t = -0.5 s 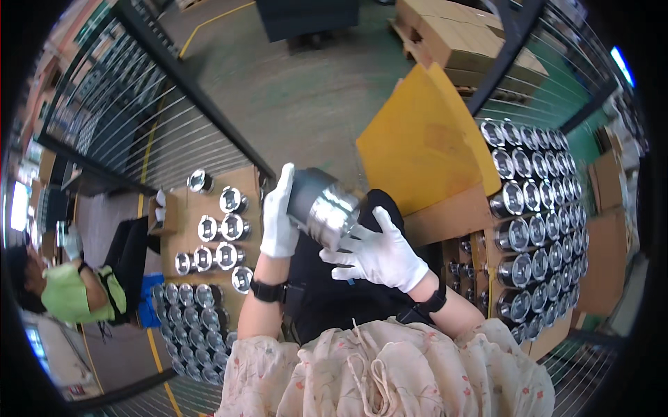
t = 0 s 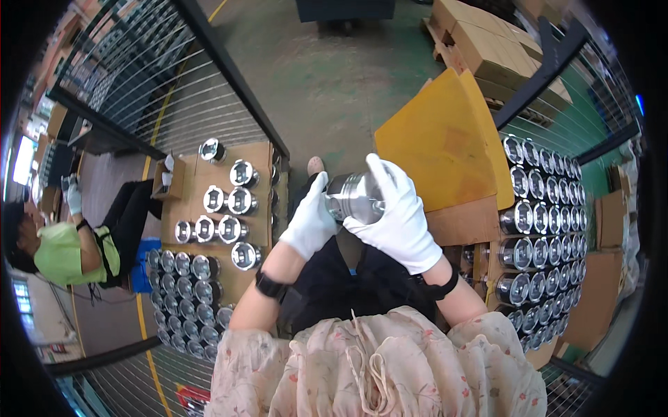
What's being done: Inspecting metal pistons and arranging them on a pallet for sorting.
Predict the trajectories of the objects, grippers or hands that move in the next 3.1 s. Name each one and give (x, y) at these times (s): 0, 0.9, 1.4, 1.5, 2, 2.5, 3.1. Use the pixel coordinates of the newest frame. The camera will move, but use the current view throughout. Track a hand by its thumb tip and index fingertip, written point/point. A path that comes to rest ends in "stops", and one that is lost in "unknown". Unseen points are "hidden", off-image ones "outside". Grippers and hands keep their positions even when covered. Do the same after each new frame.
metal piston with dark gray skirt: (360, 197) (366, 195) (340, 210) (339, 210) (380, 225) (404, 251) (479, 390)
left hand: (327, 181)/(356, 181) (325, 183)/(323, 162) (315, 194)/(339, 181) (315, 190)/(345, 179) (386, 252)/(349, 187) (396, 280)/(395, 210) (414, 282)/(428, 268)
right hand: (354, 219)/(376, 158) (385, 203)/(359, 188) (362, 225)/(366, 180) (359, 232)/(374, 181) (394, 189)/(366, 180) (388, 275)/(397, 275) (478, 381)/(475, 386)

